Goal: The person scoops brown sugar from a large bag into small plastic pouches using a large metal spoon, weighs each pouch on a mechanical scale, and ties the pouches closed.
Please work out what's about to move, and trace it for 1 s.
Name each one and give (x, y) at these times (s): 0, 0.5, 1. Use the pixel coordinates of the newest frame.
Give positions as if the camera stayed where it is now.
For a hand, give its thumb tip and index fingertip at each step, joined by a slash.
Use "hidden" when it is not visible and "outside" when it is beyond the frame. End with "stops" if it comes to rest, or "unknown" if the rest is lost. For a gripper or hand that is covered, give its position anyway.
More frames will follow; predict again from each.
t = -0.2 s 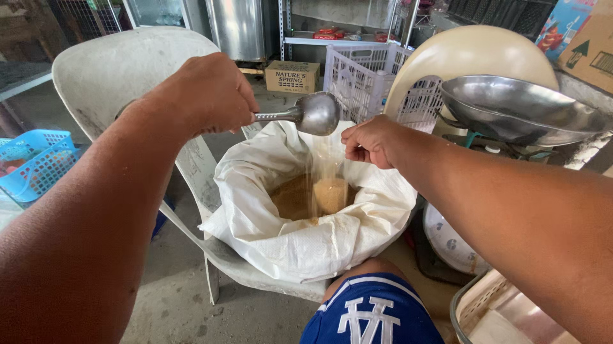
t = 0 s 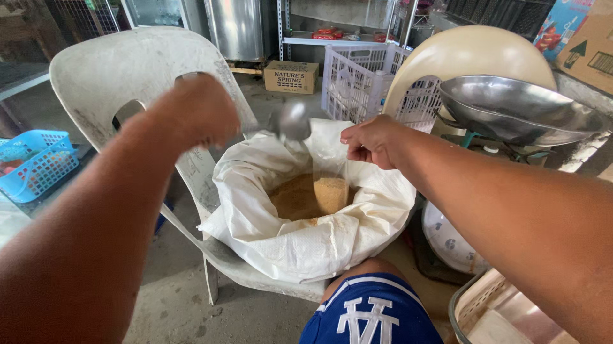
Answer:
clear plastic pouch of brown sugar: (330, 178) (330, 184) (336, 190)
left hand: (240, 137)/(239, 142) (300, 193)/(293, 170) (352, 181)/(343, 176)
right hand: (348, 147)/(344, 137) (350, 156)/(341, 141) (354, 159)/(345, 143)

